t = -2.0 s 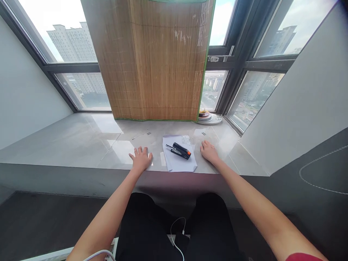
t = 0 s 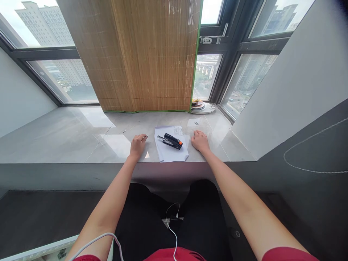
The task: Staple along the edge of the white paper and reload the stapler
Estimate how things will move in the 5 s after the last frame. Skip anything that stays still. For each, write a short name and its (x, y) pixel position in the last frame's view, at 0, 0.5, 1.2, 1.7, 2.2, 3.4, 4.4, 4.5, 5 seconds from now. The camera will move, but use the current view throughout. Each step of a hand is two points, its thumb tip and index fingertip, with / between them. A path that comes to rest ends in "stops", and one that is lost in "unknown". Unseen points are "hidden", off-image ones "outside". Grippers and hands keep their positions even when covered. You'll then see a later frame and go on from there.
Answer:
black stapler with orange button: (172, 141) (172, 141) (173, 142) (173, 142) (173, 142) (174, 141) (171, 146) (179, 140) (196, 133)
small strip of staples: (146, 137) (156, 138) (161, 144) (161, 144) (161, 144) hidden hidden hidden hidden
left hand: (145, 138)/(147, 138) (157, 140)/(158, 138) (160, 144)/(162, 144) (161, 145)/(162, 145) (160, 144)/(161, 144) (160, 144)/(162, 144) (163, 149)/(159, 147) (162, 147)/(160, 147) (161, 143)/(160, 146)
right hand: (194, 136)/(193, 133) (183, 135)/(183, 133) (174, 145)/(171, 139) (174, 145)/(171, 139) (174, 145)/(171, 139) (175, 143)/(173, 137) (172, 147)/(170, 141) (180, 143)/(178, 137) (197, 134)/(195, 128)

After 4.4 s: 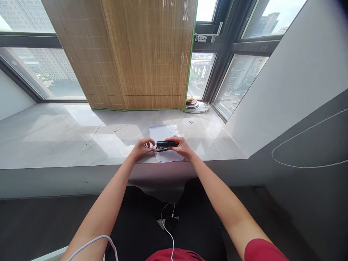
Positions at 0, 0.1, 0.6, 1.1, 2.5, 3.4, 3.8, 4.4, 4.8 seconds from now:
black stapler with orange button: (166, 146) (174, 140) (191, 132) (187, 131) (187, 132) (185, 133) (186, 133) (193, 131) (194, 129)
white paper: (167, 143) (167, 143) (167, 143) (168, 144) (175, 146) (176, 147) (176, 148) (175, 149) (173, 148)
left hand: (158, 149)/(154, 147) (157, 148)/(154, 147) (156, 143)/(155, 146) (167, 126)/(168, 126) (174, 124)/(175, 124) (175, 125)/(175, 125) (174, 125)/(175, 126) (174, 128)/(174, 129) (157, 125)/(160, 124)
right hand: (168, 147)/(165, 141) (175, 142)/(173, 136) (192, 133)/(190, 128) (192, 133)/(187, 125) (191, 133)/(184, 126) (190, 134)/(182, 128) (190, 136)/(181, 131) (197, 132)/(191, 124) (196, 131)/(196, 126)

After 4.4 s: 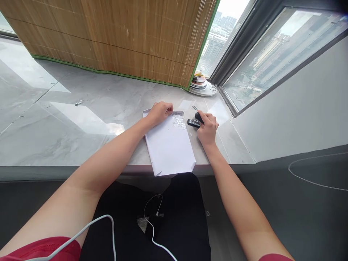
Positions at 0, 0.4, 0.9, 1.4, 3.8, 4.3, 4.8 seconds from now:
black stapler with orange button: (197, 120) (198, 117) (174, 118) (192, 121) (109, 122) (159, 125) (158, 126)
white paper: (169, 142) (167, 141) (164, 141) (189, 140) (116, 138) (162, 139) (162, 140)
left hand: (171, 113)/(171, 114) (148, 106)/(152, 104) (102, 119)/(98, 110) (102, 118)/(98, 110) (67, 128)/(71, 119) (65, 128)/(68, 120) (145, 130)/(145, 125)
right hand: (201, 123)/(196, 110) (200, 121)/(201, 114) (174, 121)/(176, 116) (189, 125)/(191, 122) (117, 125)/(108, 123) (163, 127)/(155, 119) (167, 120)/(161, 119)

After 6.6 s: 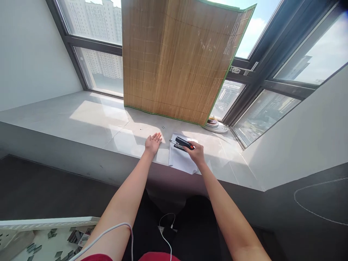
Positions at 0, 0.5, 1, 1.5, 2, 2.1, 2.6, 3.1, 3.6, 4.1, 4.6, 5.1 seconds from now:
black stapler with orange button: (183, 144) (161, 145) (185, 149) (188, 149) stops
small strip of staples: hidden hidden (157, 139) (181, 139) (204, 139) (208, 134) (206, 137) stops
small strip of staples: (163, 127) (163, 127) (163, 127) (163, 127) (163, 127) (163, 127) (163, 127) (163, 127) (162, 133) (151, 126) (157, 130) (174, 140)
left hand: (152, 135)/(158, 132) (149, 135)/(156, 131) (152, 134)/(159, 130) (180, 139)/(186, 139) (160, 144)/(158, 139) (159, 145)/(157, 140) (160, 145)/(157, 141) (159, 131)/(161, 129) (160, 133)/(162, 134) (153, 129)/(152, 126) (158, 131)/(155, 130) (175, 142)/(173, 141)
right hand: (182, 145)/(184, 144) (165, 149)/(158, 149) (185, 150)/(189, 149) (179, 148)/(179, 145) (205, 138)/(202, 140) (209, 135)/(206, 135) (212, 142)/(210, 142) (207, 152)/(206, 154) (208, 152)/(206, 154) (208, 152)/(206, 154) (208, 152)/(206, 154) (205, 151)/(203, 154)

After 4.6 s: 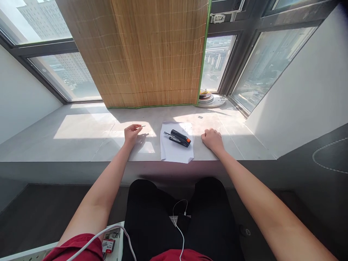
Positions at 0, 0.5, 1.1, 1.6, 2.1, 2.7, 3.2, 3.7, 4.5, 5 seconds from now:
black stapler with orange button: (179, 138) (179, 138) (177, 137) (177, 137) (178, 137) (178, 137) (178, 137) (178, 137) (176, 146) (204, 131)
small strip of staples: (143, 126) (163, 132) (165, 135) (166, 137) (166, 137) (166, 137) (166, 137) (166, 138) hidden hidden
left hand: (143, 127)/(141, 126) (164, 134)/(163, 133) (164, 135)/(164, 134) (165, 138)/(165, 137) (165, 138)/(166, 137) (165, 137)/(165, 136) (165, 137)/(166, 137) (165, 138)/(166, 138) (171, 151)/(170, 142) (171, 147)/(169, 148)
right hand: (205, 134)/(204, 136) (200, 134)/(199, 138) (180, 139)/(177, 133) (180, 139)/(177, 133) (180, 139)/(178, 133) (180, 139)/(178, 133) (180, 139)/(178, 133) (180, 139)/(178, 133) (177, 148)/(173, 143) (204, 131)/(205, 128)

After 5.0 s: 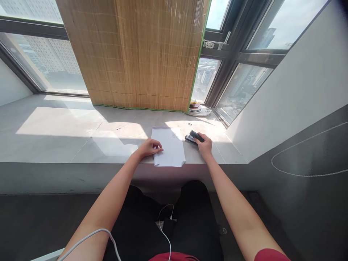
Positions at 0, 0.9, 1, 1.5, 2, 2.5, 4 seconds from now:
white paper: (168, 147) (171, 151) (171, 152) (175, 152) (176, 154) stops
left hand: (163, 151)/(161, 152) (168, 128)/(168, 129) (168, 128)/(169, 129) (179, 137)/(180, 136) (181, 150)/(188, 146) stops
right hand: (194, 138)/(195, 135) (193, 138)/(191, 134) (193, 139)/(191, 134) (193, 139)/(189, 132) (195, 139)/(189, 133) (194, 139)/(188, 134) (193, 139)/(186, 134)

